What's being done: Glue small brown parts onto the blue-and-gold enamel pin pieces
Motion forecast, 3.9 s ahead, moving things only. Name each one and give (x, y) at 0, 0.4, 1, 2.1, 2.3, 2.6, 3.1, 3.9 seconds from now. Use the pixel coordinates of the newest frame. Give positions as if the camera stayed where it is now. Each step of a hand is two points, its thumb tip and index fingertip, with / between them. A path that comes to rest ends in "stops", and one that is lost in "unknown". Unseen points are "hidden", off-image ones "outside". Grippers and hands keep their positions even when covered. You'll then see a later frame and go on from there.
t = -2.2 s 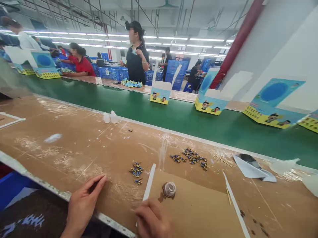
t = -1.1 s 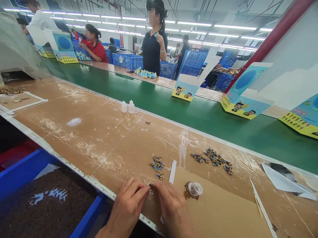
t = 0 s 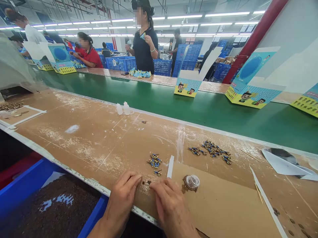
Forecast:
small brown disc: hidden hidden hidden (155, 191) hidden hidden hidden (149, 183)
left hand: (140, 180)/(144, 179) (146, 186)/(151, 185) (149, 187)/(152, 191) (149, 188)/(155, 188) (150, 192)/(156, 192) (151, 191)/(155, 190) (155, 183)/(153, 191) (146, 170)/(148, 173)
right hand: (160, 187)/(149, 188) (169, 198)/(159, 192) (233, 227)/(227, 208) (233, 208)/(227, 199) (234, 208)/(228, 200) (233, 208)/(227, 199) (233, 209)/(225, 199) (232, 209)/(224, 199)

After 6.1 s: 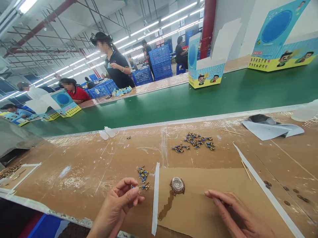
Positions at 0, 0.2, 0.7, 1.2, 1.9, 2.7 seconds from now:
blue-and-gold enamel pin piece: (135, 187) (141, 189) (162, 184) (174, 179) (177, 177) (165, 176)
left hand: (138, 187)/(137, 185) (144, 188)/(142, 185) (163, 186)/(164, 184) (174, 182)/(179, 180) (174, 181)/(178, 178) (163, 182)/(163, 178)
right hand: (215, 203)/(209, 194) (218, 203)/(209, 195) (218, 213)/(211, 202) (219, 218)/(213, 206) (228, 216)/(220, 206) (226, 219)/(220, 206)

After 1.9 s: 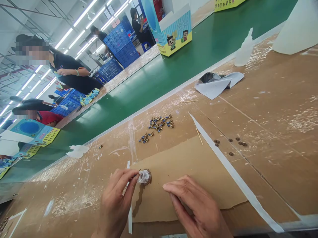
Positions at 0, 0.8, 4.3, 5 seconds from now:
blue-and-gold enamel pin piece: (139, 173) (122, 180) hidden hidden
left hand: (137, 178)/(139, 174) (119, 188)/(120, 183) unknown

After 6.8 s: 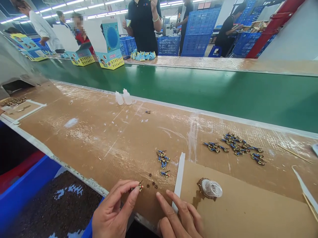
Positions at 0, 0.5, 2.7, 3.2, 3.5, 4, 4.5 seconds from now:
blue-and-gold enamel pin piece: (140, 186) (139, 187) (151, 187) (154, 186) (150, 186) (136, 188) (141, 186)
left hand: (137, 191)/(137, 186) (136, 191)/(135, 188) (149, 192)/(150, 189) (152, 191)/(153, 187) (148, 191)/(148, 187) (135, 194)/(133, 188) (140, 189)/(140, 187)

